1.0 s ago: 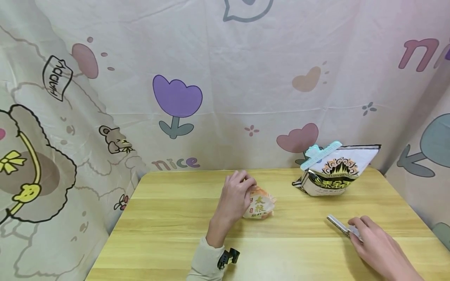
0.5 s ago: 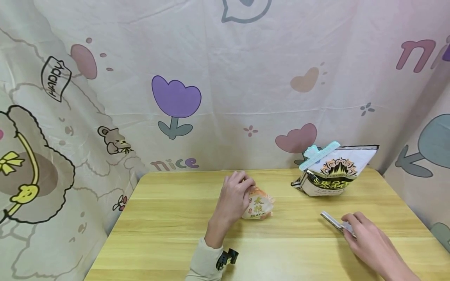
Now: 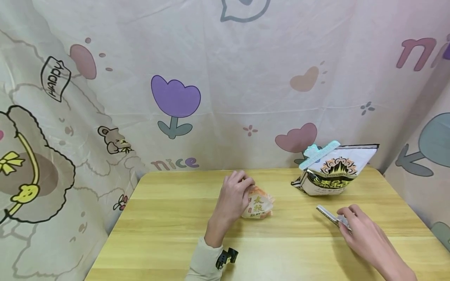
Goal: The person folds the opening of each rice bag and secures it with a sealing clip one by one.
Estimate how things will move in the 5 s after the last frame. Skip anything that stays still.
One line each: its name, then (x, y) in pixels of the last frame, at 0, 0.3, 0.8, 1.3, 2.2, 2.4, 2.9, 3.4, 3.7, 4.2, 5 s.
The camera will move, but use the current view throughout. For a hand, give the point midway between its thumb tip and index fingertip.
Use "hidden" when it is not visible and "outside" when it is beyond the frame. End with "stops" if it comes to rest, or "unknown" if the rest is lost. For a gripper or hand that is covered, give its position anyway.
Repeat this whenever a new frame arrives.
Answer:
silver metal sealing clip: (333, 218) (327, 213) (321, 204) (314, 197) (298, 188) (295, 185) (285, 186) (280, 188) (276, 185) (269, 190) (265, 192)
left hand: (250, 188) (250, 188) (251, 187) (251, 187) (251, 187) (251, 187) (251, 187) (250, 187) (250, 187) (251, 187) (242, 185)
right hand: (337, 221) (332, 217) (326, 208) (320, 201) (304, 189) (300, 185) (290, 186) (283, 186) (279, 185) (273, 189) (269, 191)

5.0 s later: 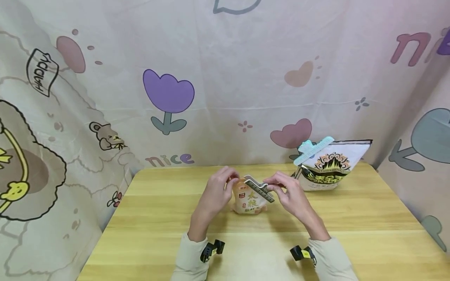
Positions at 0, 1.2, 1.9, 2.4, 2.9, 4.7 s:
small orange and white rice bag: (248, 199) (250, 199) (250, 199) (245, 200) (245, 200) (261, 173)
silver metal sealing clip: (259, 188) (257, 186) (256, 186) (250, 186) (247, 183) (261, 156)
left hand: (236, 182) (234, 178) (232, 180) (232, 185) (237, 184) (249, 155)
right hand: (263, 187) (258, 185) (257, 185) (248, 186) (249, 186) (260, 158)

